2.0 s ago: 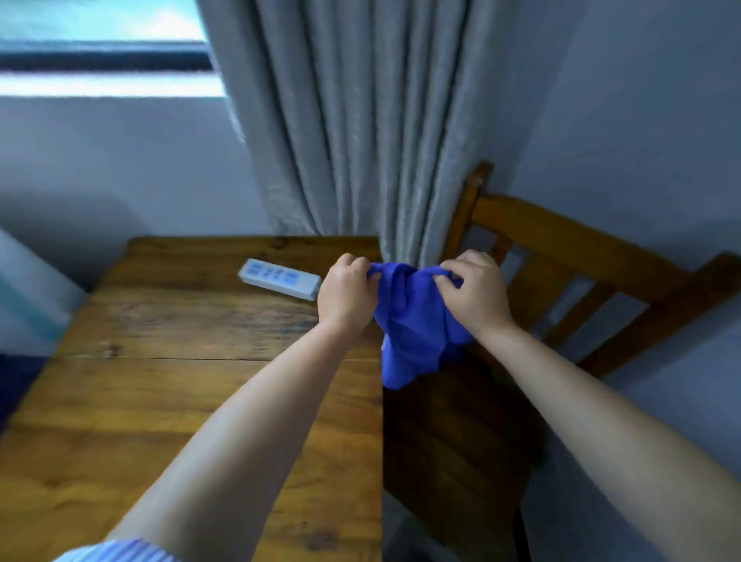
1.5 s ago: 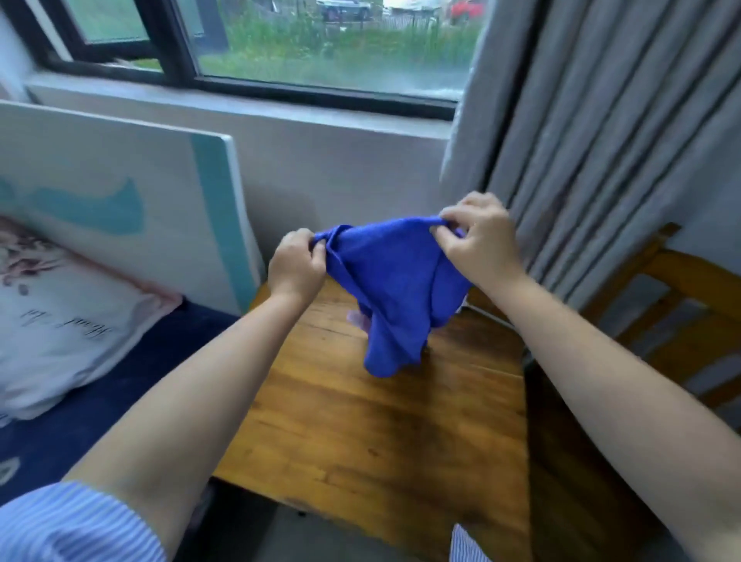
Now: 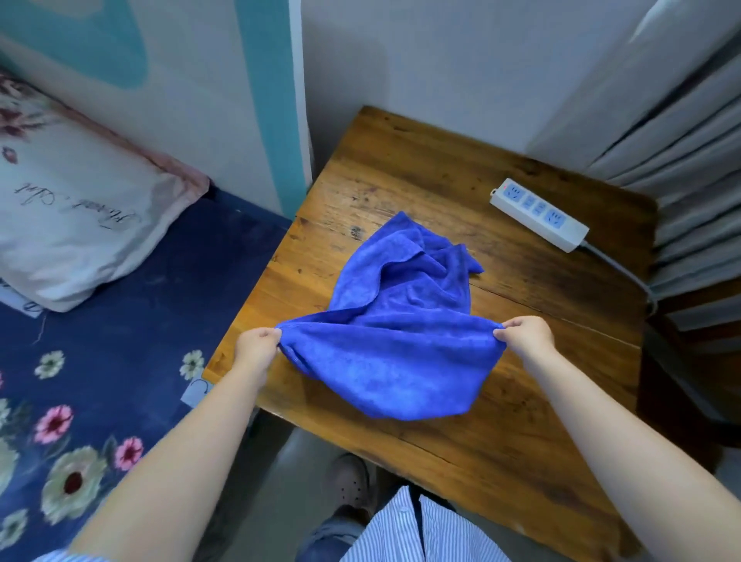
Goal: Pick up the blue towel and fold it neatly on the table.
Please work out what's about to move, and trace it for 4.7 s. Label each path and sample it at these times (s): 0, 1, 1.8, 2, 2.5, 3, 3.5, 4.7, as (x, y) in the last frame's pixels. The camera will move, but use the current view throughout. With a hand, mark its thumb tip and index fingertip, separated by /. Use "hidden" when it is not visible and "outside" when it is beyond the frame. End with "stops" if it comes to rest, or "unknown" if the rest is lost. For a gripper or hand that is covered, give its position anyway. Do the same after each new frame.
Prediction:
blue towel: (399, 324) (450, 175) (374, 324) (374, 324) (374, 324) (375, 324) (378, 316) (372, 317)
left hand: (276, 335)/(286, 341) (253, 117)/(256, 142) (232, 321)/(231, 327) (268, 291)/(258, 299) (375, 219)/(362, 222) (368, 208)/(379, 201) (368, 210)/(369, 210) (313, 206)/(317, 206)
right hand: (496, 335)/(492, 334) (612, 213)/(602, 218) (424, 438)/(416, 448) (442, 388)/(436, 394) (494, 270)/(497, 264) (492, 282)/(494, 283) (509, 283)/(500, 283) (444, 261)/(440, 261)

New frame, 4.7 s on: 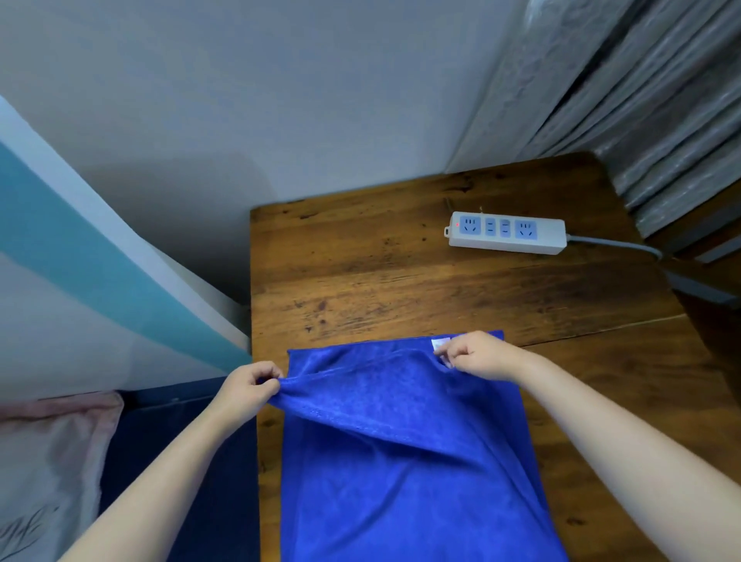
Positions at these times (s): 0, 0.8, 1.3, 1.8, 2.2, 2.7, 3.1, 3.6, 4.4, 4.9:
blue towel: (411, 452) (409, 444) (413, 445) (415, 459) (421, 483) (425, 474) hidden (528, 333) (433, 275) (411, 447)
left hand: (272, 386)/(279, 393) (292, 350)/(289, 343) (296, 354)/(296, 356) (299, 371)/(304, 373) (298, 398)/(279, 404) (253, 340)/(204, 369) outside outside (143, 253)/(160, 246) outside
right hand: (456, 356)/(461, 371) (503, 334)/(497, 328) (504, 334)/(491, 333) (532, 347)/(515, 349) (554, 367)/(534, 369) (686, 345)/(631, 330) unknown

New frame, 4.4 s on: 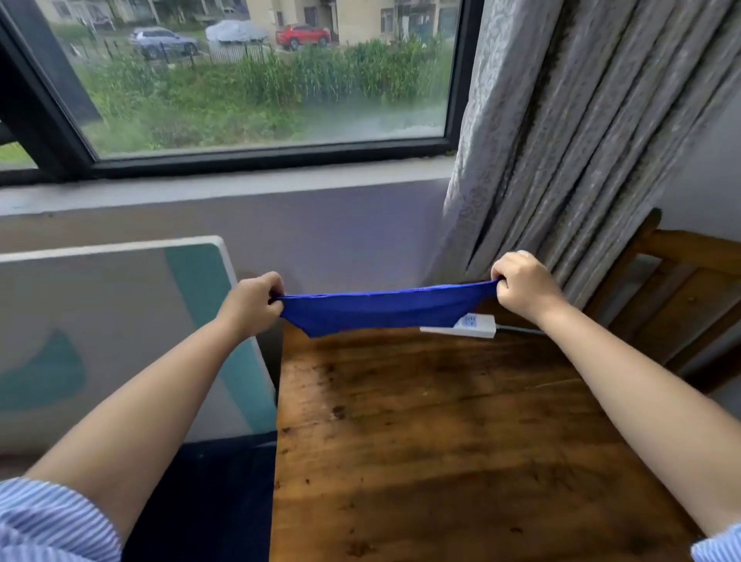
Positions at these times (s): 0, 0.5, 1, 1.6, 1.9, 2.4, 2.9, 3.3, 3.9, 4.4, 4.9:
blue towel: (384, 309) (387, 457) (383, 470) (385, 447) (384, 443) (381, 437) (381, 437) (381, 437) (398, 440) (408, 398) (385, 427)
left hand: (273, 300)/(278, 298) (286, 535)/(291, 529) (284, 540)/(282, 528) (300, 407)/(303, 408) (301, 396)/(305, 400) (314, 403)/(304, 392) (339, 465)/(321, 453) (335, 445)/(322, 431) (440, 399)/(439, 393) (396, 354)/(414, 345) (324, 410)/(331, 410)
right hand: (508, 282)/(500, 291) (515, 505)/(506, 516) (504, 524)/(493, 529) (463, 391)/(457, 393) (456, 382)/(451, 387) (440, 393)/(444, 375) (413, 458)/(416, 437) (465, 447)/(481, 451) (460, 458)/(468, 461) (455, 398)/(451, 394) (375, 485)/(370, 489)

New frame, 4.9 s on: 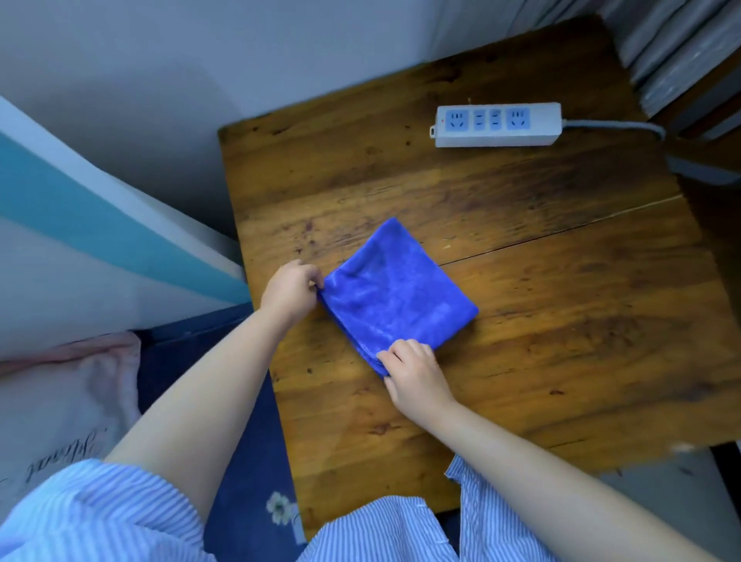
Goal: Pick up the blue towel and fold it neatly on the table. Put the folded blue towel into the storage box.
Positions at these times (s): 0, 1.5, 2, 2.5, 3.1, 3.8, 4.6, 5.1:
blue towel: (396, 295) (383, 300) (381, 318) outside outside outside outside outside
left hand: (309, 286)/(319, 282) (428, 389)/(404, 361) (424, 415)/(397, 386) outside outside outside outside outside
right hand: (391, 375)/(385, 374) (485, 347)/(452, 338) (441, 341)/(424, 336) outside/(301, 544) outside outside outside outside

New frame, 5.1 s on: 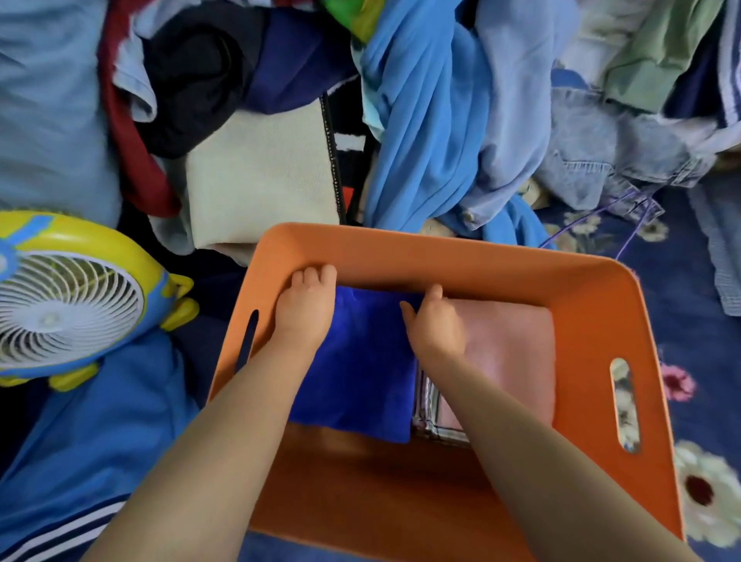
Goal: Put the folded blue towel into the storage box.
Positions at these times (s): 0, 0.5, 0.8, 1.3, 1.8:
orange storage box: (446, 400) (446, 400) (446, 400) (446, 400) (432, 351)
left hand: (315, 301)/(321, 281) (338, 330)/(321, 294) (336, 338)/(323, 316) outside/(358, 516) (436, 514)/(405, 493)
right hand: (409, 299)/(426, 300) (368, 355)/(383, 307) (384, 356)/(390, 309) outside/(530, 544) (662, 518)/(621, 500)

